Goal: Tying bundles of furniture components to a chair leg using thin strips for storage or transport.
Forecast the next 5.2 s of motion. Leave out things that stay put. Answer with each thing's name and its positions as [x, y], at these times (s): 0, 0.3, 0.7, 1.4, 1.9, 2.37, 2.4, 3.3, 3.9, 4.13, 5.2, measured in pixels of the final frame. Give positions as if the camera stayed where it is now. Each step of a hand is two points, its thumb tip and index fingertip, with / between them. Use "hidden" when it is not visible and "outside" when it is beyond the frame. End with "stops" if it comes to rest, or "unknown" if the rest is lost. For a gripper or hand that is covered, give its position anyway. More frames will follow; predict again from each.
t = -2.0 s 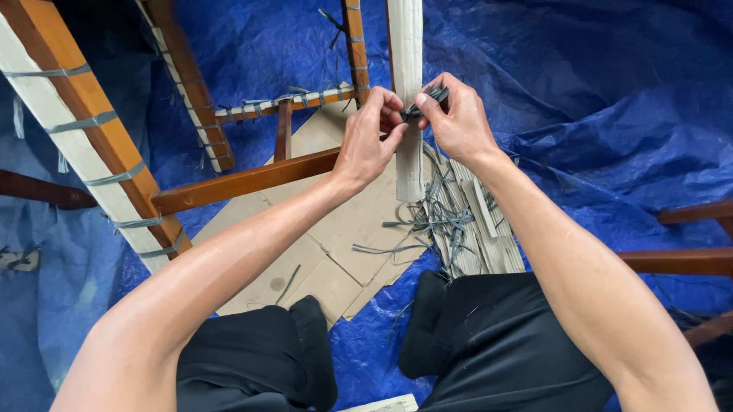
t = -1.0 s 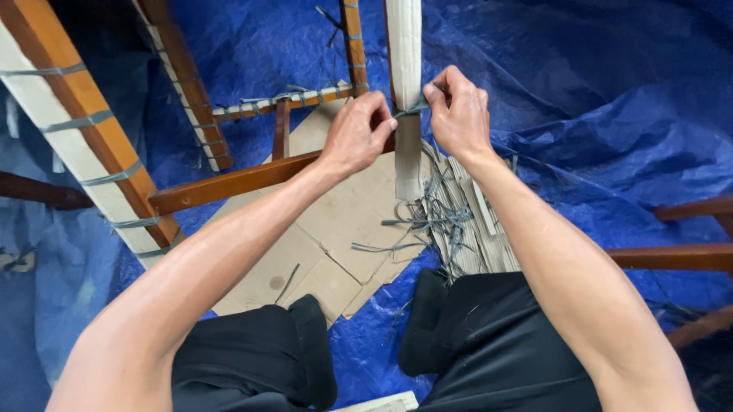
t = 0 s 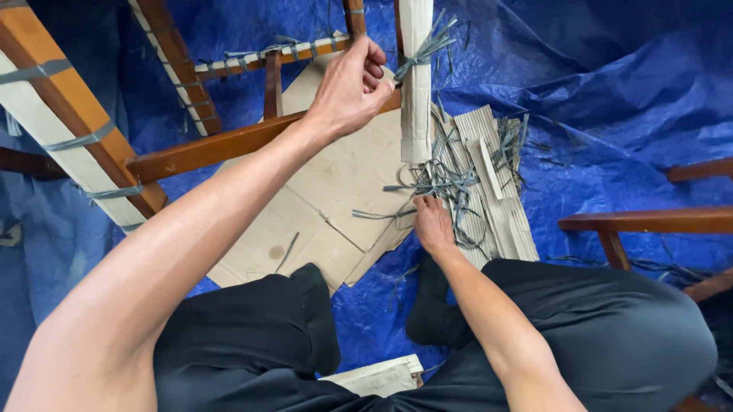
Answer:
grey plastic tie strip with frayed ends: [419, 57] [441, 43] stops
grey plastic tie strip: [384, 215] [384, 213] [466, 157] [534, 153] [482, 94] [467, 92] [470, 93] [537, 157] [517, 133] [487, 147] [491, 122]
left hand: [391, 82]/[380, 64] [386, 78]/[377, 63] [366, 87]/[355, 63] [368, 168]/[364, 145] [388, 149]/[388, 114] [404, 117]/[403, 126] [404, 116]/[403, 128] [443, 129]/[425, 132] [461, 88]/[451, 89] [438, 69]/[432, 76] [427, 99]/[417, 115]
right hand: [419, 214]/[417, 203] [419, 211]/[417, 206] [463, 147]/[462, 143] [525, 99]/[518, 102] [473, 96]/[463, 95] [443, 91]/[432, 84] [447, 90]/[437, 84] [457, 105]/[468, 98] [437, 105]/[434, 101] [441, 111]/[436, 111] [456, 114]/[464, 109]

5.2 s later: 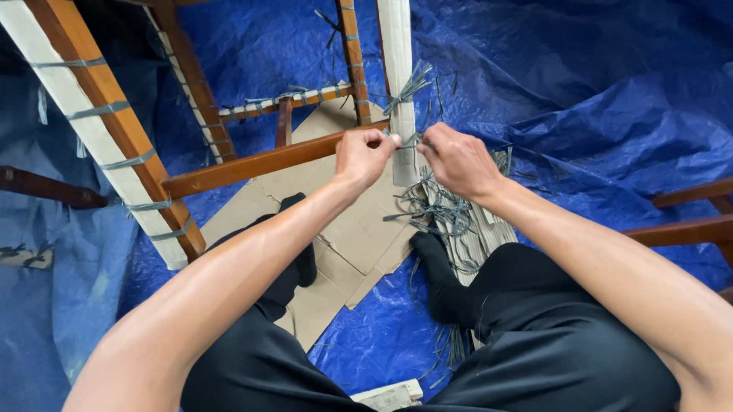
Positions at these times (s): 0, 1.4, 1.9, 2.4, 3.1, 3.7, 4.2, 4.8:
left hand: [398, 137]/[391, 150] [391, 142]/[382, 135] [389, 143]/[382, 140] [402, 127]/[393, 128] [391, 130]/[401, 109] [398, 132]/[403, 106] [400, 132]/[400, 105] [394, 124]/[402, 121]
right hand: [420, 147]/[427, 143] [422, 123]/[423, 128] [420, 118]/[423, 120] [402, 130]/[405, 127] [410, 137]/[405, 133] [408, 143]/[407, 131] [409, 130]/[413, 117] [412, 133]/[413, 128]

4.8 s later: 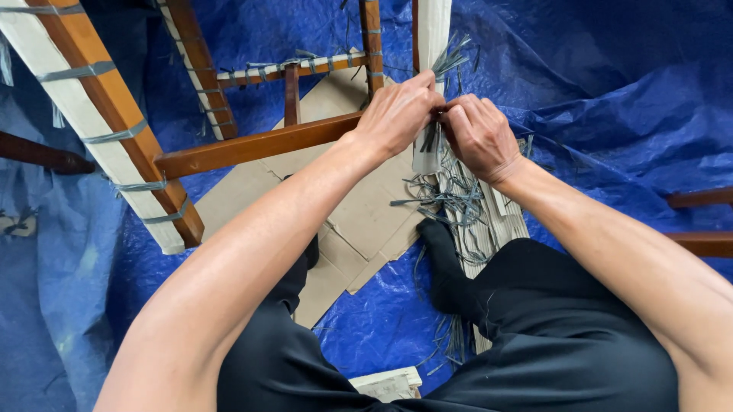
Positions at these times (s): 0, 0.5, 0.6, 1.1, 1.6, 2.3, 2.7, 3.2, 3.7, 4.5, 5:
grey plastic tie strip: [415, 203] [415, 203] [415, 203] [415, 203] [415, 203] [429, 177] [459, 140] [429, 147] [455, 175] [479, 208] [483, 172]
left hand: [426, 112]/[435, 109] [427, 115]/[427, 108] [428, 115]/[426, 106] [416, 125]/[414, 104] [464, 107]/[460, 86] [399, 105]/[391, 104] [383, 170]/[393, 151] [393, 151]/[396, 149] [391, 176]/[385, 174] [436, 192]/[426, 176] [400, 169]/[386, 170]
right hand: [445, 123]/[447, 118] [441, 125]/[445, 119] [441, 126]/[445, 120] [450, 138]/[453, 131] [480, 182]/[485, 174] [431, 193]/[433, 189] [442, 130]/[442, 125] [455, 143]/[448, 137] [488, 180]/[496, 187] [473, 204]/[473, 208] [538, 167]/[527, 178]

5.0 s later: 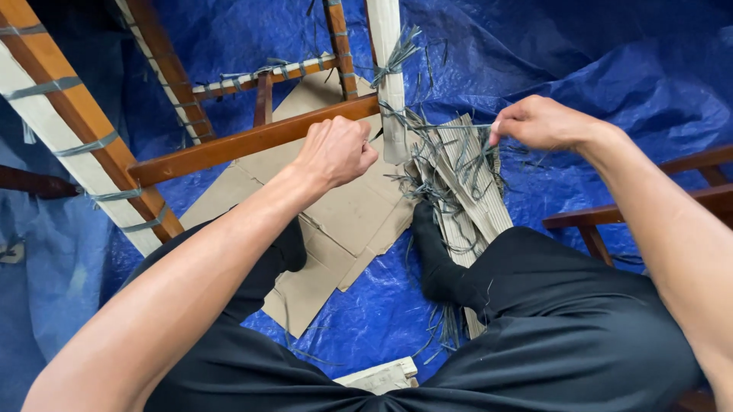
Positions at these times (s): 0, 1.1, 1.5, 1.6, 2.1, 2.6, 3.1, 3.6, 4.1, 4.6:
grey plastic tie strip: [426, 127] [406, 146] [370, 151] [369, 149] [388, 129] [396, 140] [407, 145] [412, 153] [405, 169] [403, 158]
left hand: [365, 145]/[352, 149] [366, 146]/[354, 147] [403, 148]/[400, 142] [410, 149]/[411, 141] [408, 130]/[388, 132] [401, 158]/[388, 157] [408, 181]/[403, 177] [415, 131]/[407, 135] [398, 137]/[394, 140] [396, 138]/[405, 149]
right hand: [499, 131]/[492, 143] [482, 140]/[488, 157] [423, 147]/[428, 159] [420, 143]/[424, 156] [465, 140]/[466, 136] [416, 145]/[412, 141] [409, 141]/[406, 136] [410, 153]/[408, 148] [420, 148]/[416, 145] [414, 150]/[415, 143]

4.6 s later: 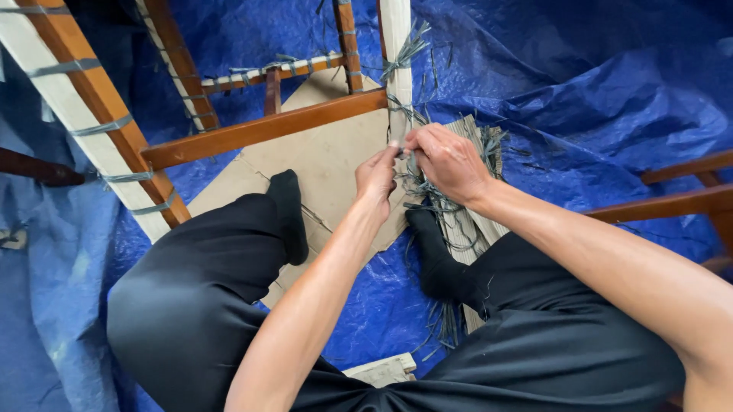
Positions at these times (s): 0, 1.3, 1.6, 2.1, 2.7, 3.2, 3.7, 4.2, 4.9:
grey plastic tie strip: [404, 150] [407, 140] [406, 137] [414, 135] [416, 151] [413, 140] [408, 140] [411, 142] [401, 145]
left hand: [397, 142]/[405, 153] [362, 135]/[366, 138] [365, 136]/[371, 139] [411, 136]/[407, 132] [404, 145]/[409, 136] [408, 132]/[406, 142] [393, 131]/[395, 136] [392, 131]/[393, 137] [371, 198]/[374, 195]
right hand: [414, 152]/[415, 146] [422, 138]/[419, 140] [426, 135]/[421, 133] [411, 145]/[410, 137] [415, 148]/[411, 140] [416, 141]/[421, 138] [421, 144]/[427, 145] [440, 148]/[442, 149] [464, 202]/[467, 199]

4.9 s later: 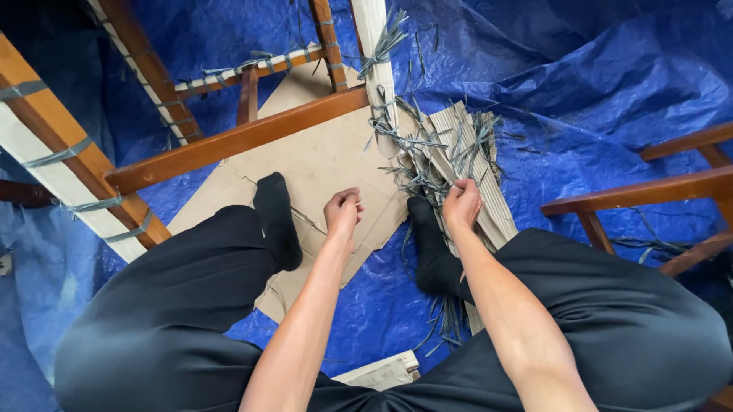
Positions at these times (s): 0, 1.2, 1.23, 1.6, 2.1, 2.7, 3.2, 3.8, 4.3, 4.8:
grey plastic tie strip: [455, 185] [375, 7] [374, 4] [369, 17] [367, 22] [369, 10] [346, 10] [343, 2] [342, 19] [344, 32]
left hand: [355, 193]/[359, 189] [317, 19]/outside [321, 25]/outside [332, 47]/[334, 28] [328, 43]/[337, 25] [301, 31]/[297, 34] [347, 41]/[336, 42] outside outside/[337, 18] [341, 7]/[346, 32]
right hand: [454, 187]/[457, 184] outside outside [377, 2]/outside [372, 14]/[363, 11] [413, 28]/[389, 23] [357, 14]/[354, 1] [341, 16]/[341, 17] [345, 27]/[341, 20] [346, 23]/[341, 16]

